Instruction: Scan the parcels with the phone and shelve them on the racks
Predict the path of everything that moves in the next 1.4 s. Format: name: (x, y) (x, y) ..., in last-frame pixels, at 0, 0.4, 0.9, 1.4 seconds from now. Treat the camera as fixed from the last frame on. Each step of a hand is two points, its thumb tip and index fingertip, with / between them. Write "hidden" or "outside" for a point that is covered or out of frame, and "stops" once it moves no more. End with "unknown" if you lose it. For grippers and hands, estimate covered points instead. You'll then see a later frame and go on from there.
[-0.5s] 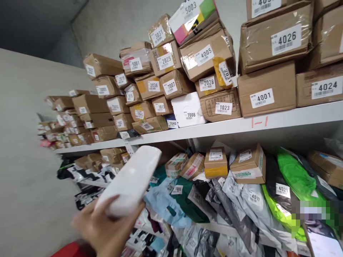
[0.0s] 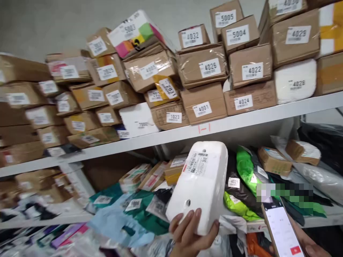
white foam parcel: (198, 186) (225, 179) (218, 184) (217, 186)
left hand: (208, 215)/(218, 224) (218, 203)/(220, 209) stops

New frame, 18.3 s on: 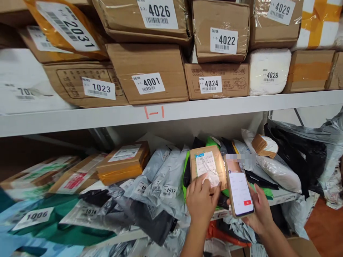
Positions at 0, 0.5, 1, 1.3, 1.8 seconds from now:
smartphone: (239, 186) (236, 159) (229, 154) hidden hidden
small cardboard box with blue-marked label: (208, 168) (209, 176) (207, 176) (206, 178) (207, 180)
left hand: (216, 184)/(211, 186) (211, 174)/(209, 161) (204, 159)/(208, 158) (197, 160)/(204, 158) (202, 161)/(203, 154)
right hand: (250, 184)/(231, 177) (240, 154)/(228, 159) (227, 150)/(228, 151) (212, 157)/(206, 160) (208, 160)/(205, 155)

